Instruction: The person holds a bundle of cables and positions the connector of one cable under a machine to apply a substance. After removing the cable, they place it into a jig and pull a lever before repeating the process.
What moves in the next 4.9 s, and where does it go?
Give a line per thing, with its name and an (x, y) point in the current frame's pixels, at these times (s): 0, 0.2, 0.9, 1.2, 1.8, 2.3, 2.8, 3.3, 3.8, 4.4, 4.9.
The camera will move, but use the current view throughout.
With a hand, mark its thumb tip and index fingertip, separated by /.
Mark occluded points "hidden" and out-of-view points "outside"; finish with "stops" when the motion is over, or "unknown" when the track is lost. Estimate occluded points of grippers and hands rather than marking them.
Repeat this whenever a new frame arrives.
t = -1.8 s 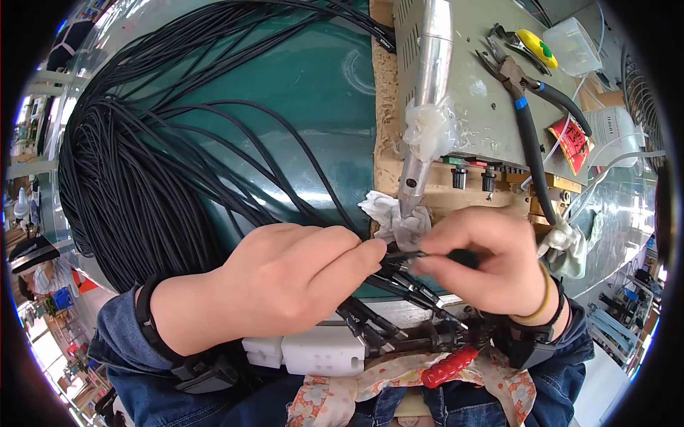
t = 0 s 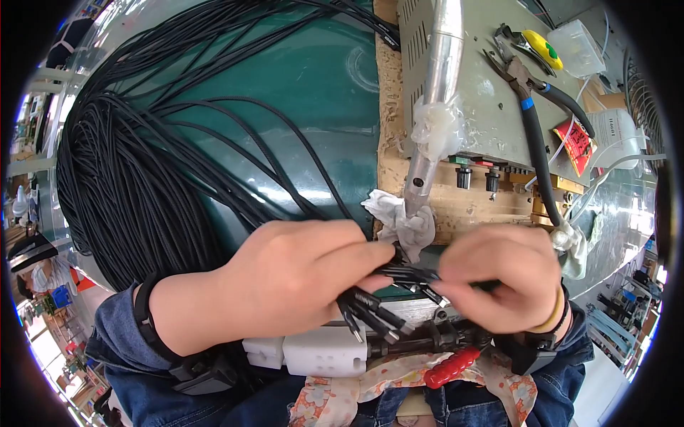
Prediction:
left hand: (367, 289)/(379, 258) (359, 268)/(368, 235) (359, 261)/(367, 222) (363, 263)/(374, 228) (363, 277)/(376, 256) (352, 250)/(366, 220) (353, 249)/(368, 222) (368, 284)/(371, 262) (371, 285)/(375, 267) (370, 269)/(383, 246) (341, 247)/(368, 220)
right hand: (433, 299)/(440, 282) (414, 242)/(416, 233) (426, 236)/(423, 223) (430, 248)/(423, 236) (414, 302)/(413, 292) (421, 227)/(421, 216) (426, 237)/(428, 225) (426, 267)/(424, 256) (422, 270)/(425, 266) (403, 316)/(402, 291) (418, 233)/(415, 217)

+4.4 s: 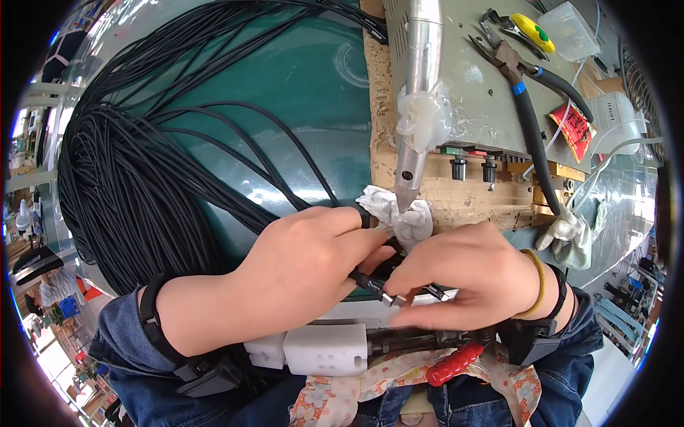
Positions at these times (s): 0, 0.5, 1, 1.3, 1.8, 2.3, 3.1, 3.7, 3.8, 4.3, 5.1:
bundle of black USB cables: (260, 217) (255, 211) (257, 210) (256, 208) (258, 213) (251, 211) (248, 210) (245, 214) (249, 217) (245, 212) (217, 319)
red-handled jig lever: (454, 364) (454, 364) (454, 364) (454, 364) (454, 364) (454, 364) (454, 364) (454, 364) (454, 364) (458, 367) (547, 346)
white plastic jig block: (326, 350) (326, 350) (326, 350) (326, 350) (326, 350) (326, 350) (326, 350) (326, 350) (326, 350) (326, 350) (377, 361)
left hand: (370, 267)/(381, 242) (339, 245)/(365, 216) (355, 249)/(366, 223) (352, 267)/(363, 233) (359, 270)/(370, 241) (356, 245)/(368, 212) (358, 262)/(366, 233) (363, 287)/(380, 254) (365, 290)/(382, 252) (321, 258)/(338, 244) (252, 357)/(275, 346)
right hand: (404, 313)/(401, 288) (417, 228)/(413, 212) (420, 231)/(418, 214) (423, 249)/(419, 231) (415, 294)/(412, 284) (423, 220)/(419, 207) (429, 248)/(422, 236) (422, 275)/(417, 267) (428, 284)/(429, 275) (431, 370)/(455, 357) (569, 336)/(538, 338)

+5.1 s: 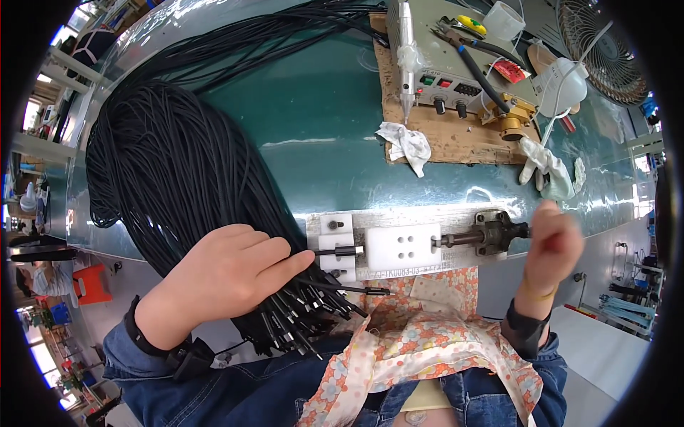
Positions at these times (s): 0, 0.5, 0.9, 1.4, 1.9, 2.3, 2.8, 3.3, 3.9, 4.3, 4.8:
bundle of black USB cables: (251, 224) (251, 228) (243, 235) (238, 236) (245, 236) (230, 235) (240, 217) (245, 223) (238, 215) (230, 220) (242, 221)
red-handled jig lever: (555, 241) (573, 232) (508, 233) (553, 235) (576, 235) (521, 230) (531, 230) (531, 218) (528, 226) (535, 225) (504, 231)
white plastic jig block: (403, 247) (409, 248) (395, 246) (399, 248) (411, 251) (393, 243) (398, 242) (396, 234) (396, 233) (396, 239) (397, 245)
left hand: (276, 276)/(303, 255) (260, 259)/(277, 243) (242, 258)/(258, 247) (278, 304)/(292, 286) (268, 267)/(258, 265) (256, 280)/(241, 278) (320, 252)/(330, 236) (323, 245)/(350, 231) (303, 254)/(340, 236) (301, 258)/(331, 247) (313, 274)/(336, 253)
right hand: (568, 219)/(544, 240) (593, 211)/(570, 233) (502, 230)/(501, 241) (573, 213)/(546, 233) (595, 217)/(573, 236) (512, 223)/(506, 234) (519, 206)/(513, 230) (523, 192)/(513, 215) (513, 198)/(507, 216) (533, 201)/(522, 226) (497, 227)/(498, 239)

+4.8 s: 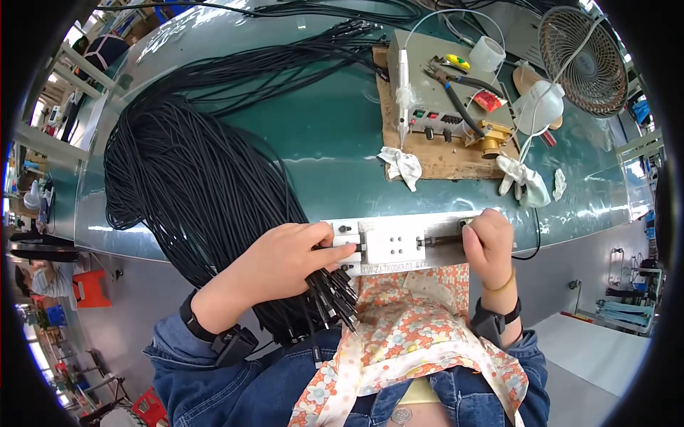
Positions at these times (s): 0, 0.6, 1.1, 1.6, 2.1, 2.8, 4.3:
bundle of black USB cables: (267, 224) (274, 223) (277, 223) (280, 217) (280, 224) (284, 225) (283, 217)
red-handled jig lever: (483, 233) (547, 229) (523, 237) (485, 236) (535, 240) (542, 237) (536, 237)
left hand: (326, 270)/(345, 252) (313, 269)/(340, 253) (306, 269)/(335, 248) (317, 274)/(343, 250) (298, 274)/(333, 253) (305, 272)/(334, 252) (326, 269)/(349, 256)
right hand: (476, 229)/(480, 240) (553, 216)/(539, 233) (528, 223)/(508, 237) (488, 229)/(482, 238) (543, 224)/(525, 235) (557, 224)/(534, 238) (547, 221)/(530, 239)

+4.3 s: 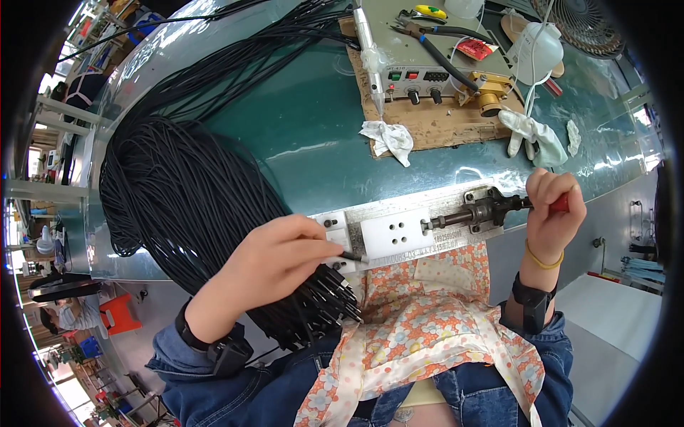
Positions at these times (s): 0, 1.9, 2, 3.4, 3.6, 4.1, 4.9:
bundle of black USB cables: hidden (259, 72) (252, 69) (266, 137) (277, 143) (277, 150) (285, 150)
red-handled jig lever: (557, 202) (482, 235) stops
white plastic jig block: (397, 233) (374, 250) stops
left hand: (318, 268)/(340, 252) (255, 87)/(245, 88) (249, 80)/(242, 83) (344, 166)/(358, 138) (348, 182)/(365, 150) (353, 168)/(360, 141) (347, 167)/(361, 138)
right hand: (568, 182)/(550, 205) (416, 159)/(415, 152) (416, 156)/(414, 148) (408, 172)/(397, 141) (404, 178)/(387, 150) (408, 179)/(400, 153) (401, 135)/(399, 132)

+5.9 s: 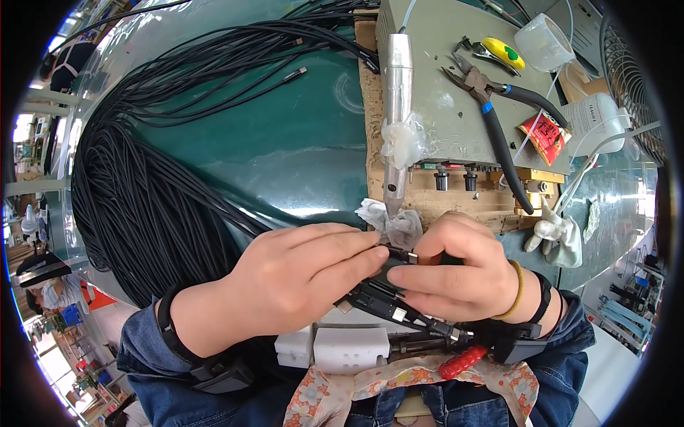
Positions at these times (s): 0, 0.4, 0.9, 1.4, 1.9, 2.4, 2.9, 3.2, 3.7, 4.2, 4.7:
bundle of black USB cables: (251, 227) (253, 232) (252, 240) (251, 230) (251, 228) (253, 227) (258, 226) (256, 226) (255, 226) (258, 225) (267, 224)
left hand: (350, 283)/(373, 251) (338, 283)/(360, 251) (358, 287)/(365, 264) (340, 253)/(343, 226) (350, 256)/(355, 225) (361, 279)/(376, 249) (333, 270)/(352, 238) (326, 266)/(347, 228) (324, 265)/(349, 231) (352, 288)/(371, 264) (353, 283)/(364, 257)
right hand: (410, 292)/(396, 271) (411, 284)/(402, 265) (400, 277)/(399, 261) (411, 220)/(407, 213) (410, 234)/(408, 223) (423, 299)/(422, 284) (403, 234)/(401, 228) (410, 218)/(405, 211) (414, 236)/(408, 225) (415, 276)/(413, 264) (406, 282)/(405, 282)

